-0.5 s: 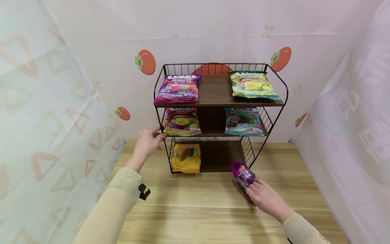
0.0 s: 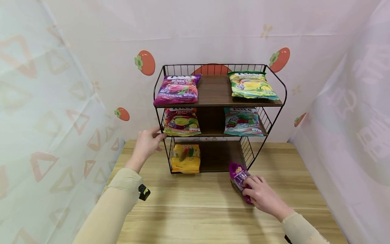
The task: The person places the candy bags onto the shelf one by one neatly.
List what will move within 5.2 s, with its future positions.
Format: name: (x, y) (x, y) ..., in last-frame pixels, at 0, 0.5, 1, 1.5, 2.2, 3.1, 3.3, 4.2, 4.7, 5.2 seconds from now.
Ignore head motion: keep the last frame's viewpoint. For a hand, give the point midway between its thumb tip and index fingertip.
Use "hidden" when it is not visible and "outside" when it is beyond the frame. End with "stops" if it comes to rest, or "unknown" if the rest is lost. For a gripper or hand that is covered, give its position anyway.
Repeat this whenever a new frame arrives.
purple grape candy bag: (241, 182) (241, 183) (230, 194) (228, 196) (228, 196) (227, 197) (227, 197) (230, 200) (231, 200) (228, 194)
right hand: (244, 194) (244, 185) (237, 192) (240, 195) (238, 203) (234, 202) (234, 201) (237, 189) (239, 188) (239, 185)

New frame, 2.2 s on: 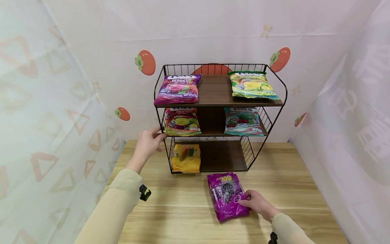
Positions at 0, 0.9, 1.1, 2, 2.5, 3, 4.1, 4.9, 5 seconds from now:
purple grape candy bag: (228, 196) (227, 197) (227, 197) (230, 200) (231, 199) (228, 194) (225, 172) (229, 158) (230, 158)
right hand: (238, 203) (234, 201) (234, 201) (237, 189) (239, 187) (239, 185) (239, 167) (241, 157) (242, 156)

